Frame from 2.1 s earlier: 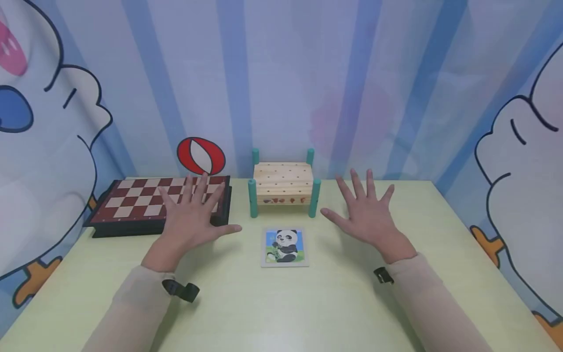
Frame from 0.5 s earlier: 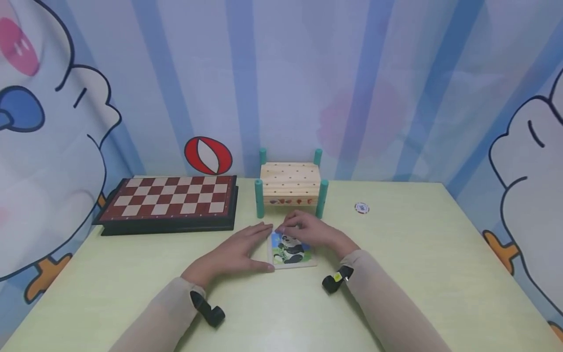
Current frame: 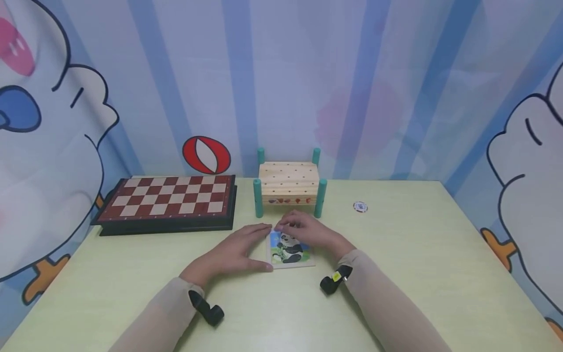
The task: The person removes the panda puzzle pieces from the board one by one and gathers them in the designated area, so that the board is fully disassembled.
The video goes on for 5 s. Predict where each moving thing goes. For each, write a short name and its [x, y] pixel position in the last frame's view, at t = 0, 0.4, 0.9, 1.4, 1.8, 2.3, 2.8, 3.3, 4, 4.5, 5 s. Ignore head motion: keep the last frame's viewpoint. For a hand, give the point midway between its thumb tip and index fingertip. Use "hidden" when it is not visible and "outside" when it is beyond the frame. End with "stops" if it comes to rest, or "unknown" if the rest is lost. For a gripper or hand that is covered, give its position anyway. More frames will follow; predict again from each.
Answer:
blue sky corner puzzle piece: [275, 236] [275, 236] [275, 236] [275, 235] [275, 235] [276, 234] [277, 234] [279, 231] [300, 229] [317, 231] [316, 231]
right hand: [277, 226] [279, 225] [277, 225] [276, 223] [276, 224] [277, 224] [276, 226] [279, 221] [299, 221] [312, 222] [311, 223]

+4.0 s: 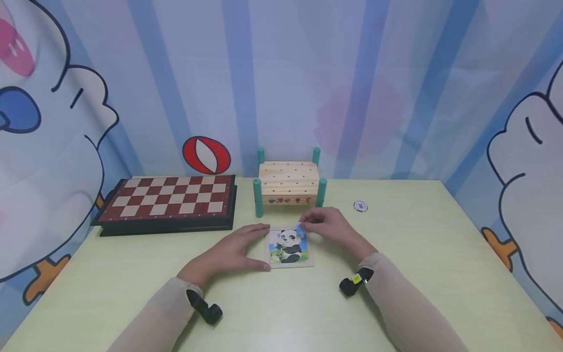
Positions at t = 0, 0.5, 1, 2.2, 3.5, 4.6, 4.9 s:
blue sky corner puzzle piece: [300, 229] [317, 231] [316, 231] [318, 232] [320, 232] hidden hidden
right hand: [299, 221] [312, 222] [311, 223] [313, 222] [315, 215] [279, 231] [279, 231]

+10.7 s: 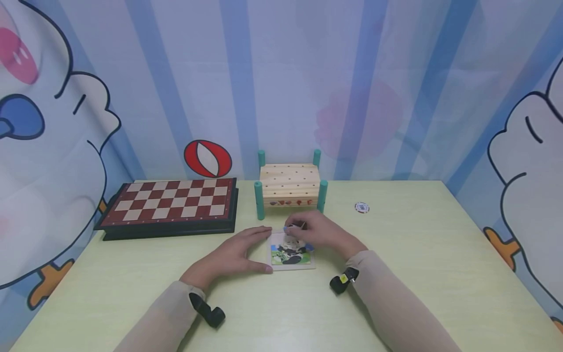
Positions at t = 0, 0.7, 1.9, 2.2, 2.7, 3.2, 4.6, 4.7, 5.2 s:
panda face puzzle piece: [290, 230] [305, 225] [339, 229] [341, 229] [338, 230] stops
right hand: [285, 227] [298, 224] [332, 224] stops

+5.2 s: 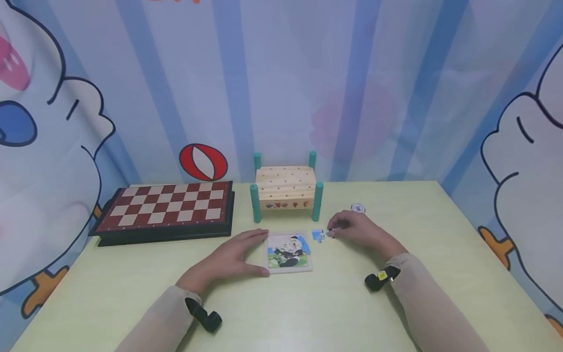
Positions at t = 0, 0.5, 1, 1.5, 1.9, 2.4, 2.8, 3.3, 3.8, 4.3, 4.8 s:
right hand: [325, 226] [325, 226] [325, 225] [321, 218] [295, 232] [292, 235] [293, 236] [292, 234] stops

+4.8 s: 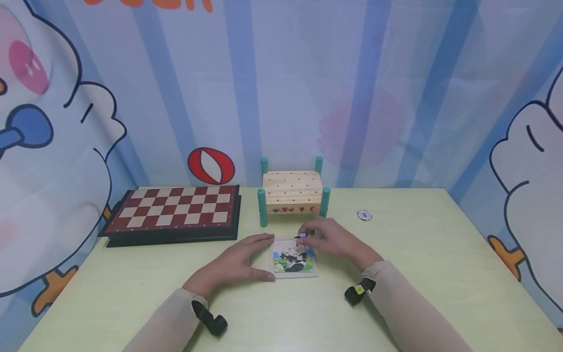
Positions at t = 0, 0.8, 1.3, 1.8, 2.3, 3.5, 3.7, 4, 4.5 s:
panda ear and sky puzzle piece: [302, 237] [332, 229] [354, 234] [357, 238] stops
right hand: [296, 236] [324, 225] [346, 225] stops

